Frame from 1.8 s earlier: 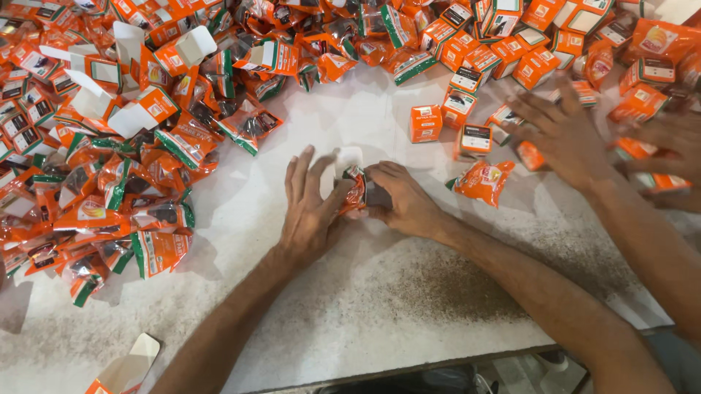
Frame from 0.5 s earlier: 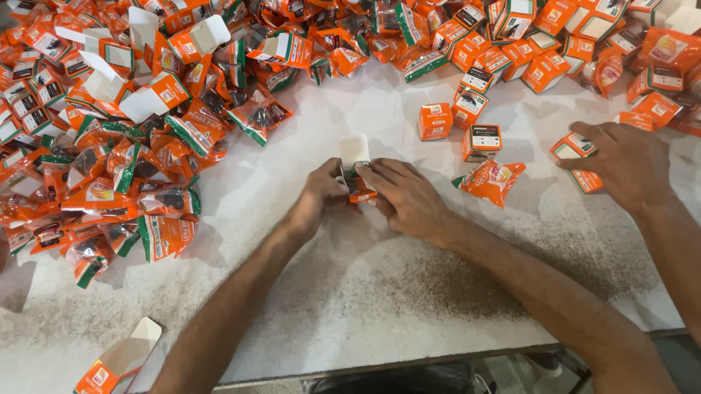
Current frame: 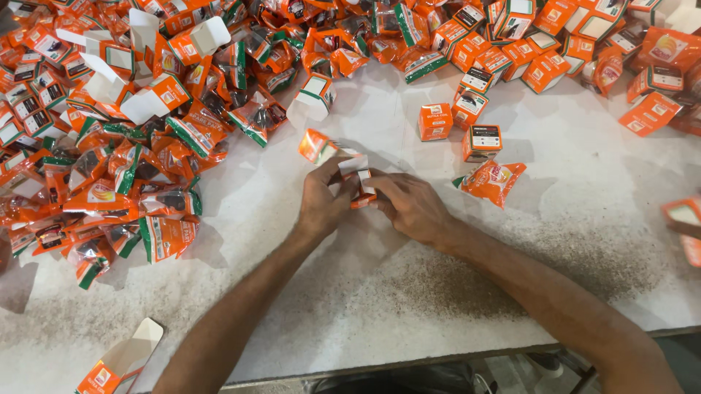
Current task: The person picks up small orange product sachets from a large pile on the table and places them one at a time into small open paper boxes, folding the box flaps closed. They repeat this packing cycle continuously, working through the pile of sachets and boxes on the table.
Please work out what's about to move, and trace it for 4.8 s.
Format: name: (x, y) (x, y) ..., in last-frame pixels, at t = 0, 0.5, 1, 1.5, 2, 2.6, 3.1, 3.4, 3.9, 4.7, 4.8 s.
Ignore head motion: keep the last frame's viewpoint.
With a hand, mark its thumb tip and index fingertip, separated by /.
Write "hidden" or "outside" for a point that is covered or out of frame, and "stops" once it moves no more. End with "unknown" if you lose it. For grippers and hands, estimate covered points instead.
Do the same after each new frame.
small orange paper box: (358, 184) (365, 187) (367, 193) (438, 126) (390, 141) stops
small orange paper box: (322, 148) (322, 148) (322, 148) (336, 132) (362, 178) (373, 176) (361, 177) (359, 181) (360, 182) (370, 188) (370, 188)
orange and green sachet: (257, 115) (257, 115) (257, 115) (257, 115) (261, 111) (371, 185) (363, 178) hidden hidden hidden hidden
left hand: (356, 181)/(359, 161) (362, 196)/(362, 182) (360, 216)/(361, 205) (346, 144)/(332, 125) (269, 123)/(268, 93) (357, 195)/(369, 166) (359, 176)/(339, 154) (356, 175)/(357, 173) (359, 180)/(358, 166) (358, 199)/(359, 188) (356, 202)/(359, 192)
right hand: (372, 206)/(370, 177) (371, 207)/(385, 179) (365, 216)/(358, 160) (380, 174)/(401, 122) (366, 201)/(371, 161) (373, 204)/(368, 168) (366, 206)/(374, 159) (368, 204)/(363, 173) (366, 203)/(372, 178) (368, 203)/(376, 171) (368, 205)/(377, 171)

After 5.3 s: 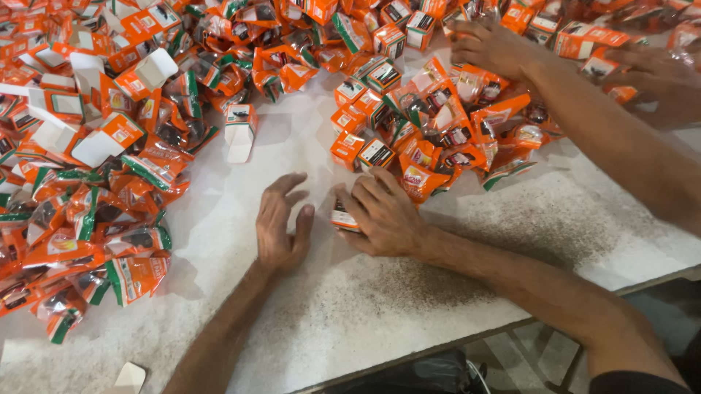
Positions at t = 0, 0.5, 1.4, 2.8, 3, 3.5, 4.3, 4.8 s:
small orange paper box: (347, 148) (376, 119) hidden hidden hidden hidden hidden hidden
small orange paper box: (348, 213) (410, 183) (336, 151) stops
small orange paper box: (239, 131) (239, 131) (321, 179) (327, 188) (329, 188) (332, 194) (327, 198) (400, 138)
small orange paper box: (111, 138) (111, 138) (111, 138) (111, 138) (111, 138) (111, 138) (111, 138) (189, 108)
orange and green sachet: hidden hidden (317, 176) (330, 184) hidden hidden hidden hidden
left hand: (316, 204)/(310, 187) (384, 166)/(386, 85) (297, 186)/(303, 168) (327, 182)/(311, 167) (326, 176)/(323, 183) (337, 188)/(332, 182) (332, 222)/(333, 198) (214, 146)/(227, 121)
right hand: (338, 233)/(345, 192) (389, 208)/(391, 170) (320, 200)/(321, 144) (341, 215)/(343, 173) (341, 215)/(337, 177) (345, 215)/(344, 188) (338, 215)/(327, 177) (336, 190)/(347, 135)

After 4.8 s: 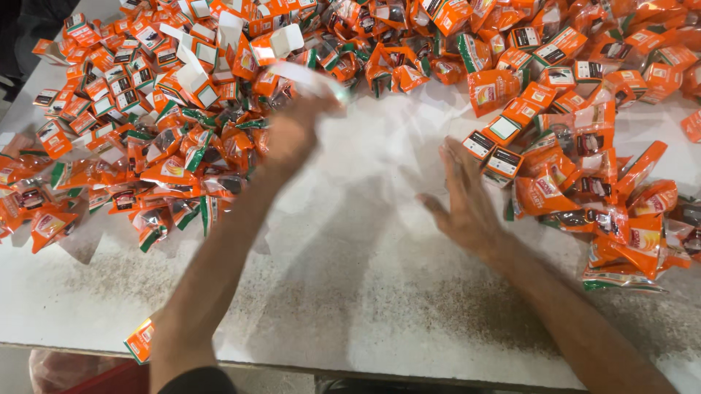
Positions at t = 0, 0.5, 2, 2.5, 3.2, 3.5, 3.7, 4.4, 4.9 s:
small orange paper box: (310, 83) (402, 187) (402, 192) (411, 196) (431, 173) (466, 152) (469, 149) stops
small orange paper box: (275, 45) (275, 45) (275, 45) (275, 45) (275, 45) (275, 45) (284, 26) (419, 177) (416, 179)
orange and green sachet: (270, 146) (273, 147) (402, 195) hidden hidden hidden hidden hidden hidden
left hand: (315, 123)/(335, 104) (278, 154)/(279, 137) (390, 182)/(388, 185) (399, 214)/(408, 190) (378, 193)/(386, 166) (288, 46)/(259, 5) (277, 17)/(264, 13) (333, 129)/(321, 99) (322, 133)/(317, 111)
right hand: (416, 197)/(445, 148) (408, 210)/(417, 174) (416, 217)/(407, 187) (413, 214)/(426, 185) (424, 190)/(437, 156) (454, 169)/(474, 130) (430, 182)/(449, 143) (412, 198)/(424, 159) (415, 200)/(420, 165)

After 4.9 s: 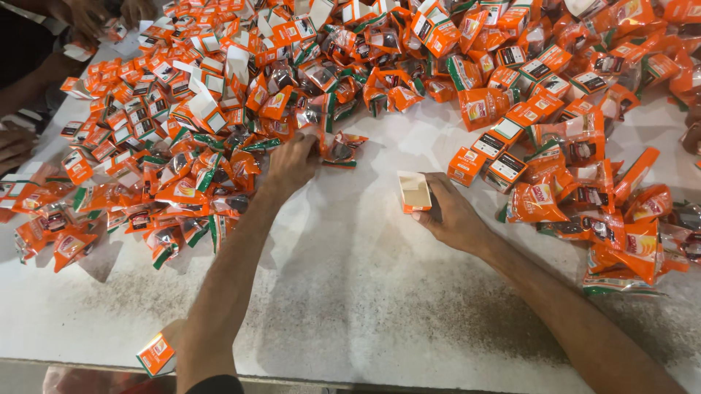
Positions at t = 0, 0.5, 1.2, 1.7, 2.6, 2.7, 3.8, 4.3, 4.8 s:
small orange paper box: (466, 166) (466, 166) (466, 166) (466, 166) (466, 166) (466, 166) (540, 142) hidden hidden
small orange paper box: (414, 193) (413, 201) (409, 200) (406, 202) (419, 210) (417, 210) hidden hidden hidden
orange and green sachet: (310, 140) (406, 201) (412, 203) hidden hidden hidden hidden hidden hidden
left hand: (324, 153)/(319, 132) (398, 215)/(403, 190) (409, 200)/(401, 191) (394, 193)/(405, 191) (409, 222)/(407, 210) (409, 230)/(403, 221) (385, 223)/(383, 199) (381, 211)/(370, 175) (369, 197)/(335, 156)
right hand: (414, 213)/(418, 179) (411, 231)/(417, 195) (414, 230)/(423, 184) (418, 227)/(415, 199) (412, 227)/(429, 199) (415, 230)/(427, 197) (522, 155)/(569, 126) (475, 141)/(511, 95) outside

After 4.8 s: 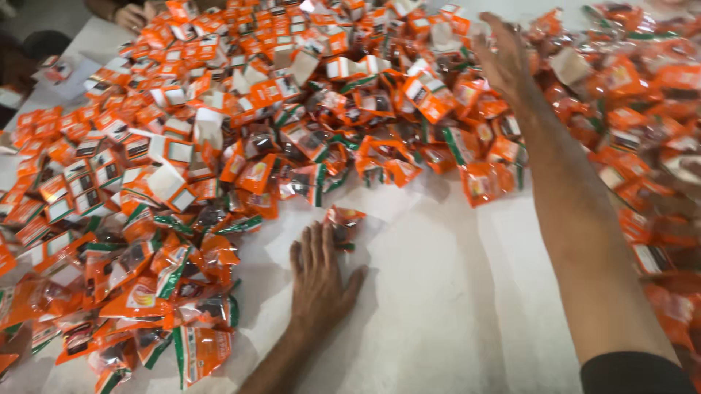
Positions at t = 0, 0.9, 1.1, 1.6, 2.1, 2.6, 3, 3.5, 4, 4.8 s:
small orange paper box: (168, 186) (168, 186) (197, 187) (254, 189) (245, 199) stops
small orange paper box: hidden hidden hidden hidden (293, 83) (320, 97) (364, 189) stops
left hand: (362, 271)/(323, 226) (379, 274)/(341, 227) (384, 283)/(352, 228) (381, 274)/(346, 228) (382, 278)/(347, 230) (380, 282)/(348, 231) (379, 277)/(347, 228) (378, 284)/(347, 234) (381, 284)/(350, 234) (383, 279)/(350, 231)
right hand: (462, 23)/(470, 4) (240, 169)/(220, 123) (160, 220)/(120, 176) (331, 179)/(298, 151) unknown

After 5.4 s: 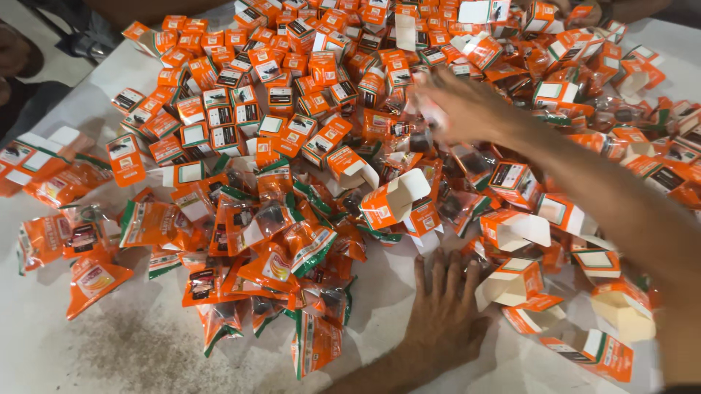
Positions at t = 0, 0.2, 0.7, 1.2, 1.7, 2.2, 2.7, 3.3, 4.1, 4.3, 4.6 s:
orange and green sachet: (479, 266) (479, 266) (479, 266) (479, 266) (479, 266) (479, 266) (479, 266) (478, 263) outside outside outside
small orange paper box: hidden hidden hidden hidden hidden hidden (598, 371) (532, 373) (525, 371) (539, 389) (531, 374)
left hand: (487, 324)/(469, 262) (486, 322)/(468, 261) (484, 324)/(469, 263) (478, 327)/(461, 266) (470, 319)/(452, 257) (481, 326)/(459, 246) (572, 343)/(554, 276) (459, 266)/(473, 240) outside outside (528, 374)/(520, 343)
right hand: (440, 143)/(413, 97) (510, 204)/(489, 164) (445, 96)/(424, 55) (451, 84)/(470, 46) (521, 138)/(529, 124) (585, 249)/(621, 189) (681, 299)/(662, 265) outside/(548, 348) outside/(533, 364) outside/(543, 369) outside/(557, 366)

